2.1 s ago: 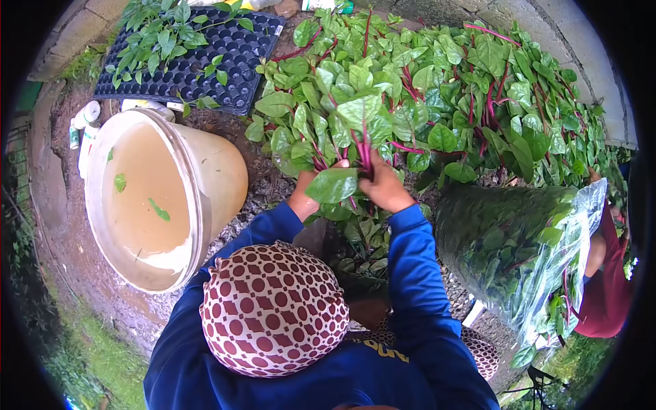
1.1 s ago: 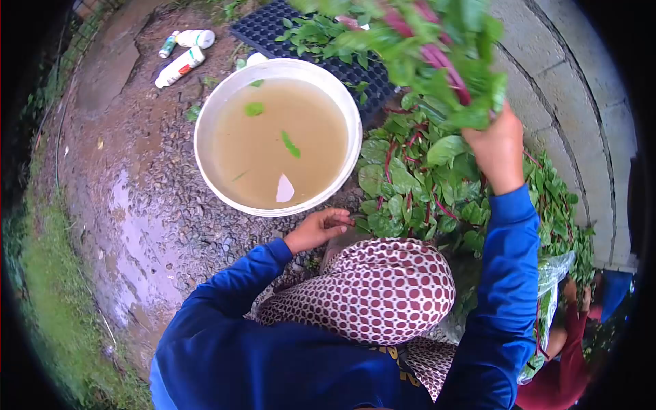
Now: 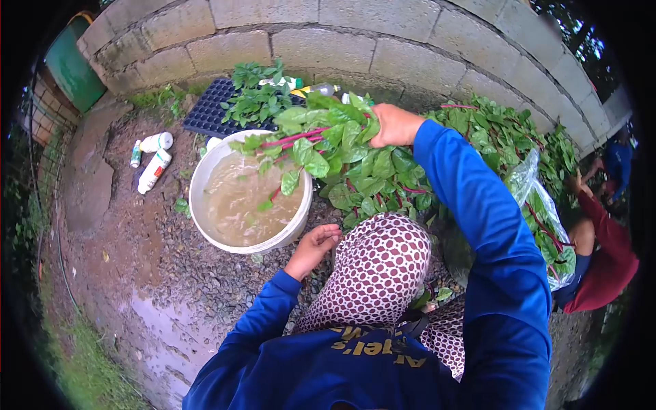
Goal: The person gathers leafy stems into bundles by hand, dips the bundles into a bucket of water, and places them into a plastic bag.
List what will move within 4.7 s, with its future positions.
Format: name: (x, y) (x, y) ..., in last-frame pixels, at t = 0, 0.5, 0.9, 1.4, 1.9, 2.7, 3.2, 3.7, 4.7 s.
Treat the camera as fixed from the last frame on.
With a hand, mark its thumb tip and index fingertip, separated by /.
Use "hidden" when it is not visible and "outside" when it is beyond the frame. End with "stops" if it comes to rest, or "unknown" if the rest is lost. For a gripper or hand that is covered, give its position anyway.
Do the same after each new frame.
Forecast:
bundle of leafy red stems: (318, 138) (520, 122) (605, 209) (538, 197) (537, 229) hidden hidden hidden hidden
bundle of leafy red stems: hidden hidden hidden hidden hidden hidden hidden (386, 143) (373, 184)
clear plastic bag of greens: (535, 225) (535, 225) (520, 245) (515, 242) (534, 240) (506, 221) stops
left hand: (336, 238)/(337, 228) (455, 172)/(451, 166) (537, 160)/(526, 141) (529, 134)/(535, 138) (571, 167)/(570, 172) (357, 184)/(354, 180) (384, 150)/(368, 156) (390, 164)/(384, 168) (378, 197)/(379, 197)
right hand: (372, 143)/(359, 125) (525, 152)/(524, 139) (620, 211)/(616, 199) (547, 238)/(545, 230) (551, 255)/(551, 251) (561, 178)/(566, 164) (399, 154)/(398, 167) (396, 162)/(401, 161) (425, 189)/(423, 193)

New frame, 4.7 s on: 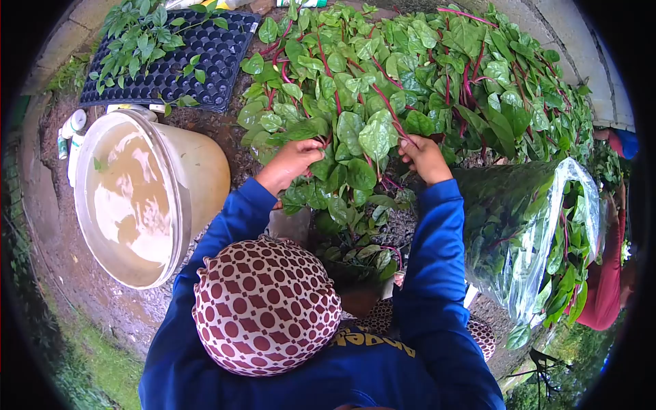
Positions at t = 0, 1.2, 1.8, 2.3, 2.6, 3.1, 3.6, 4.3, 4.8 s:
bundle of leafy red stems: (313, 131) (295, 127) (296, 127) (299, 127) (304, 127) (309, 125) (301, 127) (292, 127) (285, 118)
left hand: (321, 154)/(324, 150) (312, 153)/(321, 158) (321, 151)/(336, 155) (322, 150)/(333, 152) (325, 149)/(339, 149) (331, 156)/(348, 151) (312, 158)/(332, 154) (312, 160)/(324, 154) (306, 144)/(316, 152)
right hand: (401, 142)/(397, 145) (350, 120)/(350, 110) (353, 130)/(367, 125) (357, 157)/(368, 138) (378, 149)/(375, 138) (339, 184)/(337, 167) (337, 170)/(342, 165) (350, 101)/(352, 94) (390, 89)/(396, 84)

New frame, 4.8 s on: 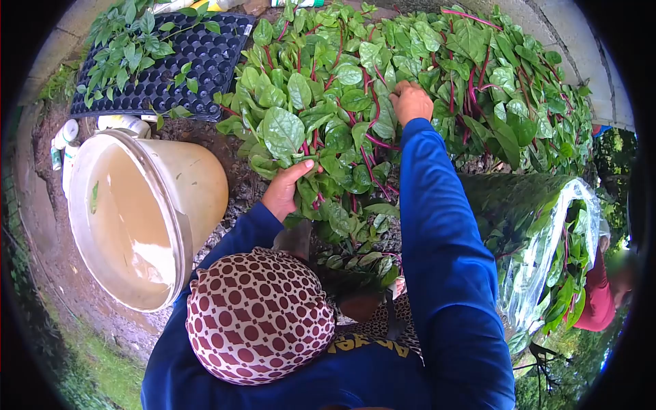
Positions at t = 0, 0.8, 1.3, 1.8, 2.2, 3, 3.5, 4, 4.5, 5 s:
bundle of leafy red stems: (285, 131) (288, 115) (282, 115) (284, 122) (273, 119) (275, 128) (279, 136) (282, 136) (280, 135) (276, 146)
branched red stem with large leaves: hidden hidden hidden hidden hidden hidden (370, 126) (373, 131) (438, 108) (370, 130)
left hand: (307, 159)/(317, 166) (313, 150)/(322, 147) (309, 142)/(318, 140) (298, 152)/(311, 153) (285, 156)/(302, 156) (283, 167)/(299, 161) (288, 174)/(304, 170) (291, 172)/(300, 163) (291, 167)/(299, 159) (292, 185)/(294, 170)
right hand: (393, 95)/(398, 90) (315, 158)/(317, 154) (345, 131)/(352, 133) (363, 133)/(369, 141) (308, 150)/(305, 150) (334, 68)/(337, 68) (375, 150)/(384, 143) (373, 166)/(381, 151) (462, 127)/(453, 116) (379, 159)/(388, 149)

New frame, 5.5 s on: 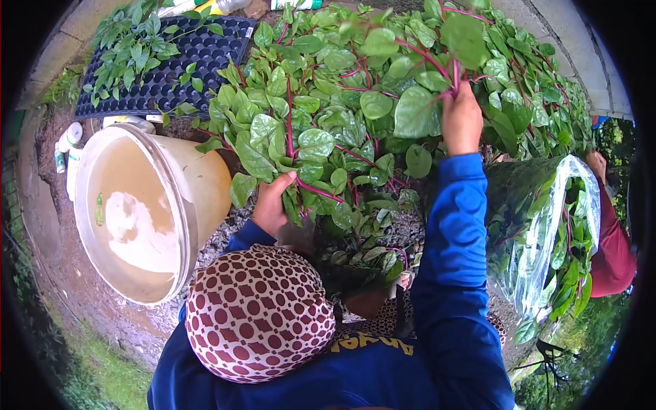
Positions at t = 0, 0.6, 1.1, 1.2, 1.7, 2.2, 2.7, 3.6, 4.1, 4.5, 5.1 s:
bundle of leafy red stems: (277, 138) (283, 139) (282, 131) (284, 127) (296, 129) (321, 101) outside (91, 201) hidden hidden (588, 220)
clear plastic bag of greens: (533, 234) (533, 234) (533, 234) (533, 234) (533, 234) (533, 234) (533, 234) (533, 234) (533, 234) (531, 288) (533, 259)
branched red stem with large leaves: (430, 72) (379, 137) (431, 69) (383, 63) hidden hidden hidden hidden hidden hidden hidden
left hand: (291, 173)/(295, 161) (290, 170)/(301, 164) (300, 168)/(303, 159) (308, 164)/(308, 154) (302, 155)/(323, 151) (320, 155)/(337, 154) (269, 216)/(275, 201) (256, 256)/(264, 242) (283, 266)/(295, 237) (583, 227)/(586, 153) (600, 168)/(597, 174)
right hand: (445, 93)/(453, 95) (384, 189)/(388, 162) (445, 130)/(436, 111) (399, 138)/(394, 129) (319, 179)/(350, 138) (347, 161)/(354, 151) (357, 81)/(365, 29) (143, 206)/(128, 169) (585, 272)/(586, 198) unknown

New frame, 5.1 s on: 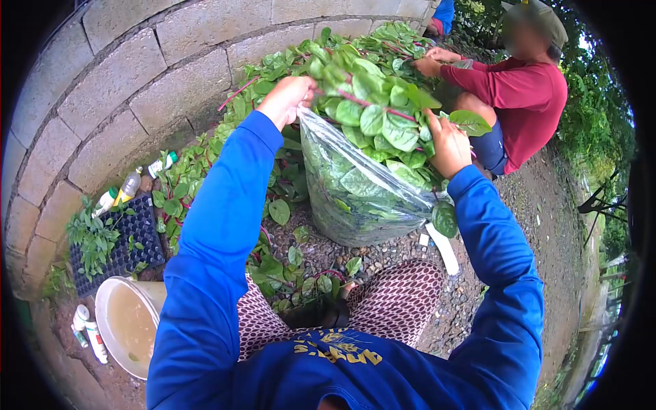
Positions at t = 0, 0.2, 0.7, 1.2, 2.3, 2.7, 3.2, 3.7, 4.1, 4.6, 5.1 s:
bundle of leafy red stems: (374, 108) (369, 120) (405, 148) (427, 161) (433, 160) (431, 162) (425, 160) (425, 157) (430, 149) (423, 161) (422, 163)
clear plastic bag of greens: (364, 184) (364, 187) (363, 176) (380, 188) (379, 187) (377, 189) (372, 187) (381, 185) (377, 178) (388, 187) (384, 190)
left hand: (315, 83)/(318, 88) (309, 71)/(310, 73) (302, 53)/(305, 53) (397, 196)/(432, 155) (393, 194)/(427, 159) (391, 197)/(426, 161) (387, 193)/(414, 158) (404, 200)/(427, 167) (425, 201)/(469, 155) (436, 181)/(446, 163) (431, 179)/(444, 162)
right hand: (435, 148)/(428, 111) (422, 160)/(406, 137) (418, 196)/(403, 180) (486, 184)/(486, 175) (447, 182)/(444, 181) (441, 184)/(440, 184) (440, 186)/(432, 181) (466, 182)/(472, 179) (471, 153)/(464, 149) (487, 180)/(480, 169) (459, 220)/(461, 206)

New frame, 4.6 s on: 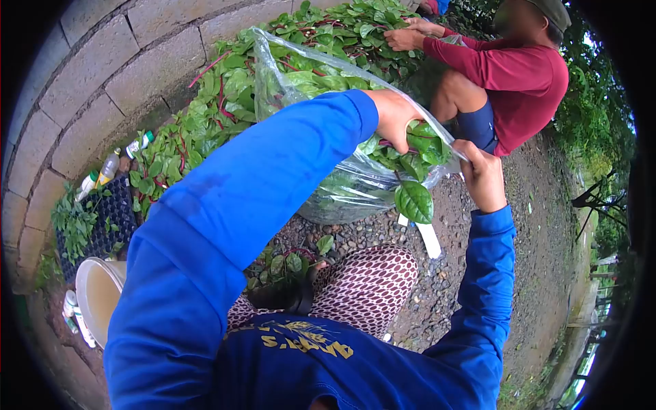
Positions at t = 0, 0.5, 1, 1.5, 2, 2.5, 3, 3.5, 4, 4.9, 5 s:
bundle of leafy red stems: (384, 128) (384, 131) (385, 123) (298, 131) hidden hidden hidden hidden hidden hidden hidden
clear plastic bag of greens: (343, 159) (344, 163) (361, 157) (330, 149) (315, 135) (310, 144) (325, 143) (353, 158) (328, 163) (297, 173) (297, 173)
thin red stem with small leaves: hidden hidden hidden hidden hidden hidden hidden hidden hidden (203, 196) (197, 180)
left hand: (404, 153)/(418, 134) (398, 151)/(416, 132) (398, 160)/(429, 110) (258, 50)/(258, 58) (287, 18)/(293, 22) (336, 14)/(340, 19) (473, 61)/(471, 64) (391, 26)/(396, 37) (140, 198)/(142, 195) (178, 239)/(176, 236) (180, 236)/(177, 234)
right hand: (468, 156)/(458, 142) (435, 200)/(439, 185) (479, 178)/(497, 185) (347, 106)/(348, 90) (366, 130)/(365, 100) (368, 121)/(372, 94) (403, 182)/(401, 152) (371, 129)/(362, 107) (344, 113)/(337, 91) (213, 208)/(215, 206) (202, 190)/(203, 187)

